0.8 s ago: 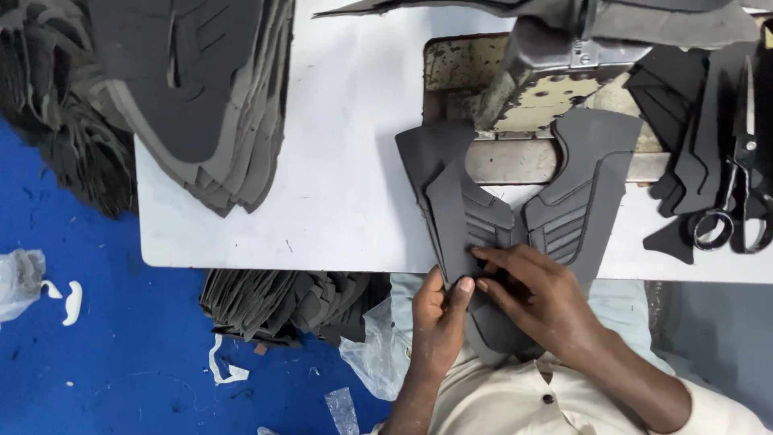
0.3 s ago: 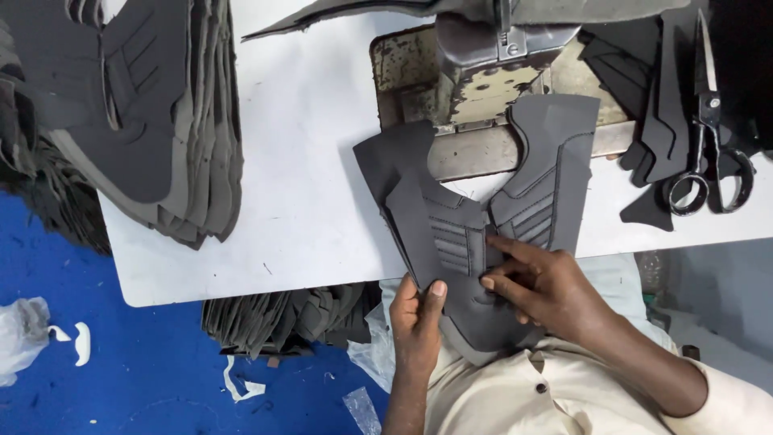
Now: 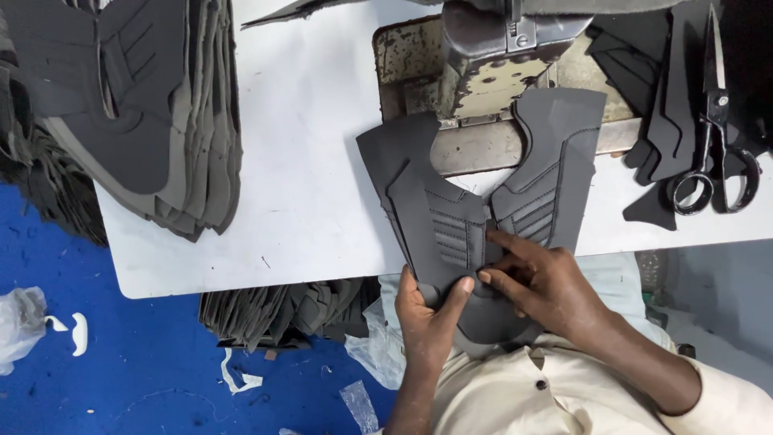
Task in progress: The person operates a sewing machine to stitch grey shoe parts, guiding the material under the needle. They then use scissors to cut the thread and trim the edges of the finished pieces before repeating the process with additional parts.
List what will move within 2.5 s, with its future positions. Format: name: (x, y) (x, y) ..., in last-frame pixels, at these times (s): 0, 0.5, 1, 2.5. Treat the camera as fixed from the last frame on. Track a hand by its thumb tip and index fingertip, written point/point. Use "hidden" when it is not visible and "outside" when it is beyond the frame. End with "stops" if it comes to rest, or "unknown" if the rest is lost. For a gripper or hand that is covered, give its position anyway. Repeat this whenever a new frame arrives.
dark grey V-shaped shoe upper: (466, 233) (456, 232) (467, 232) (496, 264)
left hand: (468, 281)/(447, 256) (463, 273)/(438, 252) (465, 279)/(442, 254) (442, 268)/(442, 255)
right hand: (486, 281)/(485, 227) (596, 209)/(576, 189) (487, 277)/(489, 237) (554, 290)/(544, 177)

